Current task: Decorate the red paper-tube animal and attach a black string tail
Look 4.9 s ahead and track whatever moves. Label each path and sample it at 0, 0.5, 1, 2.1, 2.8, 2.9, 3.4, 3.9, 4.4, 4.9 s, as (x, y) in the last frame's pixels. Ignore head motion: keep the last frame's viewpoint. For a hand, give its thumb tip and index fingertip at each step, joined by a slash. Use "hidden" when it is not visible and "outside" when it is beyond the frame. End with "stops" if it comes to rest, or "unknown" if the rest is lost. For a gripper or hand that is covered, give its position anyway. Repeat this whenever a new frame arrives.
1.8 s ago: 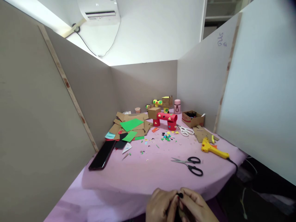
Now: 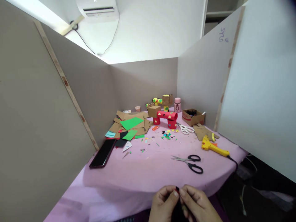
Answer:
black string: (179, 199) (179, 197) (177, 199) (188, 209) (192, 205) (191, 205) (197, 213) (196, 213) (189, 197) (187, 196)
left hand: (179, 192)/(180, 198) (180, 196)/(178, 197) (173, 183)/(178, 196) (191, 209)/(186, 215) (195, 213)/(193, 209) (190, 214)/(192, 207) (204, 211)/(195, 217) (200, 214)/(190, 215) (191, 204)/(183, 205) (189, 201)/(185, 200)
right hand: (179, 187)/(181, 204) (180, 187)/(182, 203) (177, 190)/(182, 206) (183, 194)/(194, 207) (188, 194)/(196, 206) (189, 194)/(196, 206) (187, 198)/(198, 213) (192, 201)/(200, 212) (199, 182)/(198, 198) (194, 200)/(190, 205)

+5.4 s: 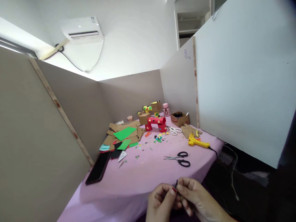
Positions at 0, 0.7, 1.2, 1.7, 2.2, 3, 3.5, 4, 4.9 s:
black string: (176, 187) (178, 190) (177, 189) (178, 194) stops
left hand: (177, 190)/(176, 197) (178, 192)/(178, 196) (177, 190)/(178, 193) (178, 191)/(178, 198) (178, 191)/(177, 197) (177, 190)/(179, 200) (179, 191)/(177, 197) (179, 191)/(176, 195) (180, 195)/(177, 188)
right hand: (176, 186)/(179, 194) (176, 190)/(180, 195) (176, 187)/(177, 195) (176, 185)/(179, 194) (176, 188)/(177, 195) (175, 188)/(179, 199) (176, 184)/(180, 199) (176, 193)/(177, 202) (186, 199)/(179, 195)

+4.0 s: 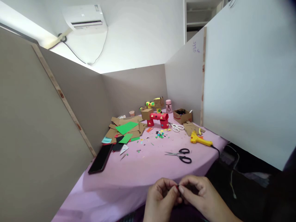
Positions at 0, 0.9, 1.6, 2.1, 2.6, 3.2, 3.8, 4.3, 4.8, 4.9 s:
left hand: (181, 186)/(177, 190) (182, 189)/(179, 183) (182, 191)/(177, 194) (174, 183)/(172, 188) (168, 180)/(169, 185) (168, 179)/(169, 183) (170, 181)/(170, 184) (171, 181)/(170, 185) (172, 183)/(171, 186) (173, 184)/(172, 187)
right hand: (177, 187)/(178, 196) (187, 193)/(181, 190) (186, 192)/(181, 193) (185, 189)/(184, 199) (184, 190)/(184, 204) (181, 190)/(177, 186) (177, 178)/(178, 191) (175, 186)/(177, 194) (180, 174)/(174, 182) (180, 172)/(174, 183)

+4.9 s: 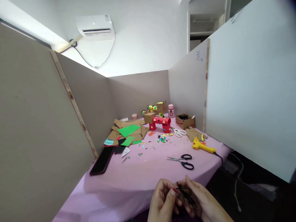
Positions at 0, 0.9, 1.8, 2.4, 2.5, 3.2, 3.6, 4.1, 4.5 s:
black string: (184, 193) (184, 191) (180, 191) (179, 192) (175, 192) (178, 189) (176, 193) (176, 199) (176, 198)
left hand: (176, 188)/(175, 192) (172, 182)/(172, 187) (175, 185)/(173, 198) (174, 185)/(173, 194) (172, 184)/(171, 192) (175, 184)/(173, 184) (176, 185)/(172, 183) (174, 183)/(172, 181) (169, 179)/(168, 177)
right hand: (184, 176)/(176, 188) (187, 177)/(188, 188) (188, 179)/(184, 174) (185, 177)/(181, 185) (187, 174)/(184, 180) (182, 189)/(181, 188) (178, 191)/(175, 193) (177, 197)/(175, 200) (179, 195)/(171, 197)

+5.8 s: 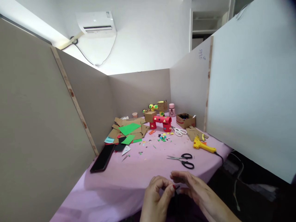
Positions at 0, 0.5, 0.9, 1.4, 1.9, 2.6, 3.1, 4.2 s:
black string: (176, 192) (178, 195) (179, 195) (176, 196) (172, 193) (175, 192) (176, 186) (177, 187)
left hand: (173, 183)/(173, 194) (173, 183)/(173, 196) (178, 188)/(176, 193) (172, 182)/(173, 194) (167, 175)/(167, 180) (178, 183)/(175, 189) (172, 183)/(171, 197) (165, 178)/(168, 187)
right hand: (186, 172)/(173, 174) (177, 191)/(177, 205) (179, 191)/(180, 208) (179, 190)/(175, 205) (172, 213)/outside (174, 189)/(176, 195) (175, 184)/(180, 190) (177, 181)/(181, 186)

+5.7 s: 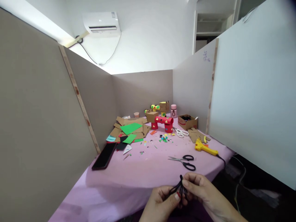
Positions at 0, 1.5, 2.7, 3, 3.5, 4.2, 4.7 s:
black string: (180, 187) (179, 186) (182, 190) (182, 189) (181, 188) (179, 189) (181, 193)
left hand: (183, 196)/(187, 204) (166, 183)/(164, 192) (182, 192)/(181, 203) (175, 186)/(175, 197) (173, 183)/(170, 192) (180, 188)/(177, 191) (180, 190)/(178, 196)
right hand: (181, 181)/(182, 189) (180, 181)/(184, 189) (181, 184)/(182, 190) (182, 184)/(183, 192) (181, 183)/(183, 190) (179, 187)/(183, 198) (177, 183)/(181, 190)

